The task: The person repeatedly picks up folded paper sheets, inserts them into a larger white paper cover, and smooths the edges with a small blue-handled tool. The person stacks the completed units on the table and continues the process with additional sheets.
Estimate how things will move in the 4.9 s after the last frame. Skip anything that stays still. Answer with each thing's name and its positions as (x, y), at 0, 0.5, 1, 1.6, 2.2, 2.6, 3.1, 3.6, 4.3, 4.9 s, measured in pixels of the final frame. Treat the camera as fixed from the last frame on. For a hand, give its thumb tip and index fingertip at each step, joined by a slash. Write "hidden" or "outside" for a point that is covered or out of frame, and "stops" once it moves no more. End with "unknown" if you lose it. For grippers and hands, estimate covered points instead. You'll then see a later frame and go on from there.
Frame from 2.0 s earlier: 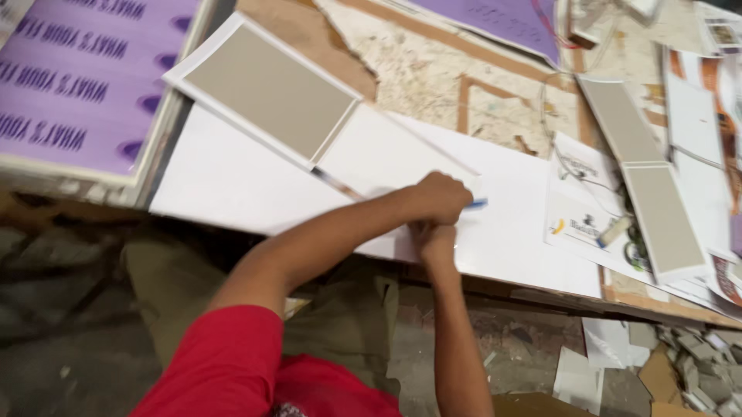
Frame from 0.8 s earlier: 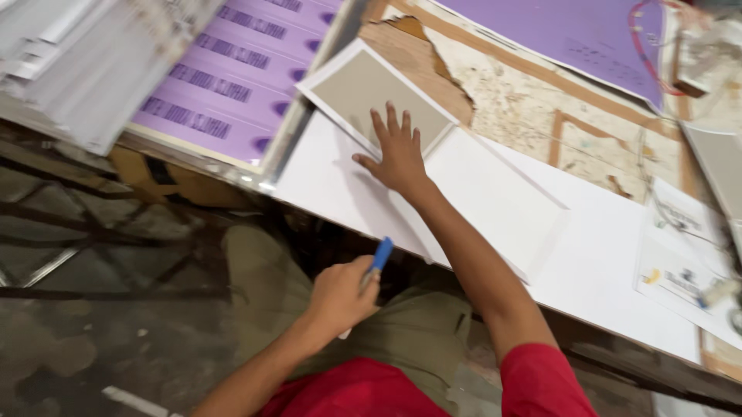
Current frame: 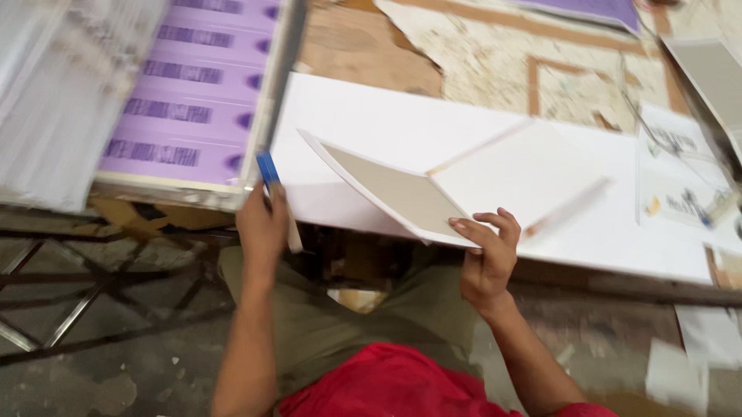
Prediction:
white folding cover with grey board panel: (452, 203) (451, 260) (412, 294) (405, 298) (406, 296) (400, 296) (403, 295) (402, 299) (403, 297) (411, 305)
blue-handled smoothing tool: (278, 199) (310, 100) stops
left hand: (278, 191)/(271, 183) (397, 176)/(393, 176) (376, 225)/(362, 185) (365, 147)/(347, 142) (359, 147)/(348, 131) (360, 147)/(350, 136) (362, 148)/(347, 129) (360, 148)/(347, 134) (359, 142)/(336, 121) (354, 156)/(356, 147)
right hand: (473, 240)/(460, 226) (536, 318)/(516, 301) (570, 264)/(547, 272) (437, 161)/(446, 139) (437, 160)/(445, 141) (436, 163)/(446, 143) (436, 160)/(448, 140) (436, 161)/(446, 144) (426, 157)/(464, 116) (428, 162)/(423, 145)

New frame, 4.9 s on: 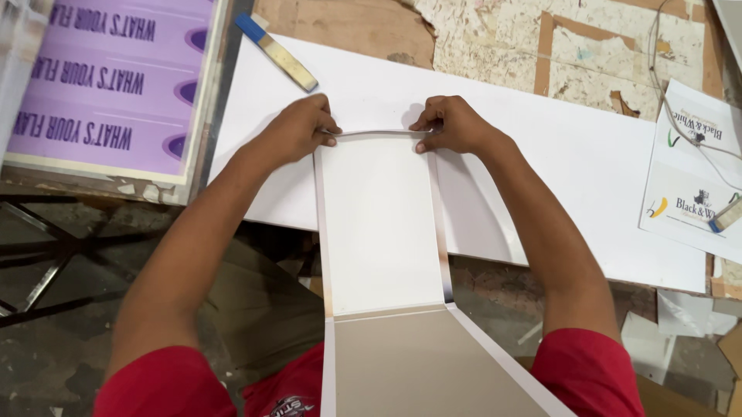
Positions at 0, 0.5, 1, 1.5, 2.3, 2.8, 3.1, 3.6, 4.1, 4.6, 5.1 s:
white folding cover with grey board panel: (388, 312) (404, 312) (414, 306) (479, 234) (509, 171) (507, 159) stops
blue-handled smoothing tool: (276, 53) (276, 53) (276, 53) (276, 53) (298, 65) (308, 121) (313, 136) (308, 73) (308, 73) (294, 177) (297, 150)
left hand: (331, 147)/(335, 133) (321, 164)/(333, 135) (309, 168)/(326, 142) (293, 177)/(309, 157) (286, 67)/(287, 60) (308, 126)/(322, 114) (332, 150)/(338, 146) (337, 69)/(340, 62) (335, 87)/(348, 75) (309, 191)/(333, 174) (324, 158)/(348, 142)
right hand: (418, 154)/(415, 132) (350, 190)/(346, 132) (597, 221)/(564, 170) (704, 268)/(688, 237) (362, 152)/(372, 114) (384, 144)/(385, 114) (386, 143)/(384, 112) (383, 144)/(381, 113) (386, 147)/(381, 120) (385, 142)/(382, 115) (380, 159)/(378, 132)

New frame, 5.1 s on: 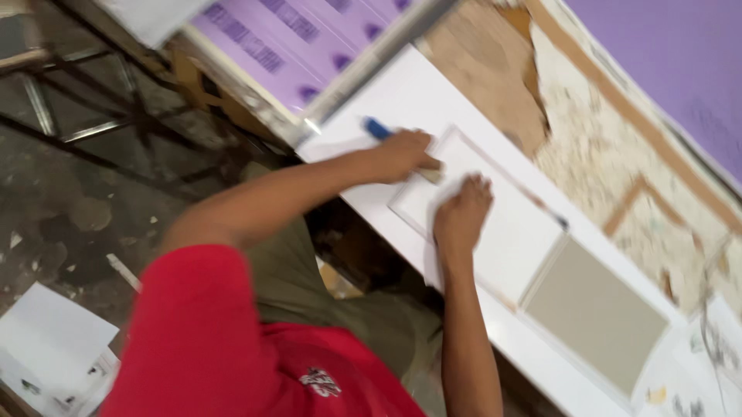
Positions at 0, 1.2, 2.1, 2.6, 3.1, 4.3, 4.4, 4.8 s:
white folding cover with grey board panel: (543, 269) (546, 287) (370, 95) outside outside outside stops
blue-handled smoothing tool: (402, 148) (455, 94) stops
left hand: (413, 167)/(441, 167) (460, 179)/(449, 160) outside outside outside (430, 70)/(422, 58) (464, 78)/(447, 56) (479, 69)/(457, 50)
right hand: (460, 193)/(469, 172) (477, 203)/(479, 198) (542, 334)/(532, 322) (495, 313)/(491, 304) (486, 303)/(484, 296) (504, 200)/(499, 198) (519, 144)/(519, 140) (508, 106)/(520, 100)

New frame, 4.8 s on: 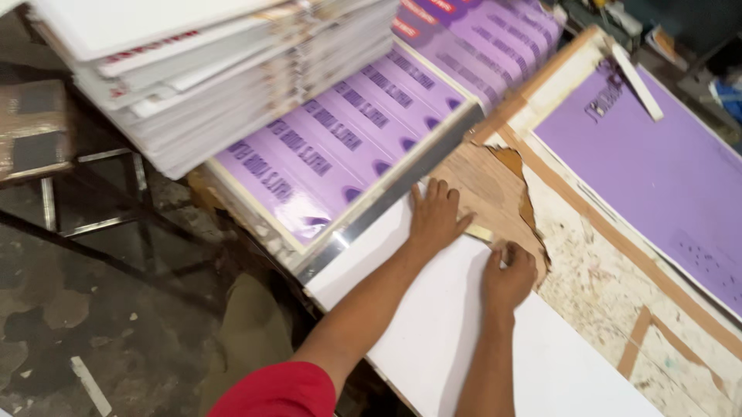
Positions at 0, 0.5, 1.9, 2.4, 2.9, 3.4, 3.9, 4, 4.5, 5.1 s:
left hand: (469, 217)/(450, 196) (482, 243)/(476, 220) (471, 246)/(469, 228) (470, 244)/(466, 230) (466, 245)/(463, 229) (470, 242)/(468, 224) stops
right hand: (496, 251)/(507, 246) (519, 247)/(516, 246) (576, 349)/(604, 345) (572, 343)/(593, 336) (492, 256)/(496, 250) (493, 250)/(497, 244) (492, 248)/(495, 242) stops

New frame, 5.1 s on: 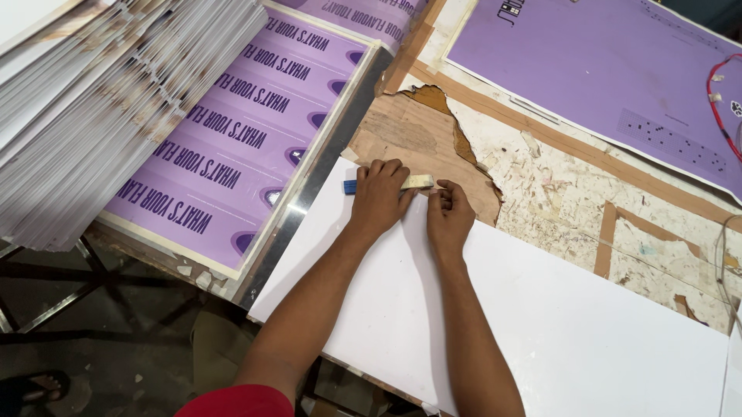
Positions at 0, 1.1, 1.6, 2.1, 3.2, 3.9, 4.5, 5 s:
white Walcast printed folding cover: hidden hidden hidden hidden hidden (450, 194) (397, 287) (407, 279)
left hand: (415, 193)/(406, 175) (414, 193)/(405, 177) (414, 193)/(406, 177) (413, 194)/(406, 177) (415, 194)/(406, 177) (411, 200)/(406, 184) (405, 209)/(402, 193) (405, 206)/(404, 191)
right hand: (434, 192)/(438, 183) (433, 192)/(435, 184) (431, 191)/(435, 184) (429, 193)/(435, 182) (426, 193)/(435, 183) (520, 197)/(488, 182) (430, 225)/(422, 210) (435, 239)/(420, 226)

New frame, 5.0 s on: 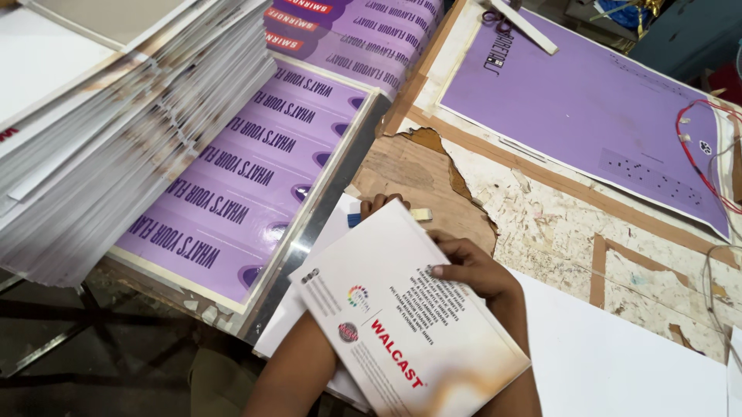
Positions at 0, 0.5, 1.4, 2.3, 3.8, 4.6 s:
blue-handled smoothing tool: (390, 217) (393, 221) (325, 253) (293, 325) (309, 262) (433, 385)
white Walcast printed folding cover: (410, 315) (652, 314) (516, 379) (506, 364) (462, 346) (463, 349)
left hand: (404, 243)/(402, 229) (416, 228)/(408, 216) (358, 258)/(365, 244) (308, 333)/(340, 336) (328, 274)/(318, 251) (434, 405)/(444, 376)
right hand: (436, 275)/(420, 263) (660, 363)/(658, 348) (412, 363)/(423, 333) (415, 346)/(424, 311) (452, 353)/(471, 318) (474, 355)/(493, 321)

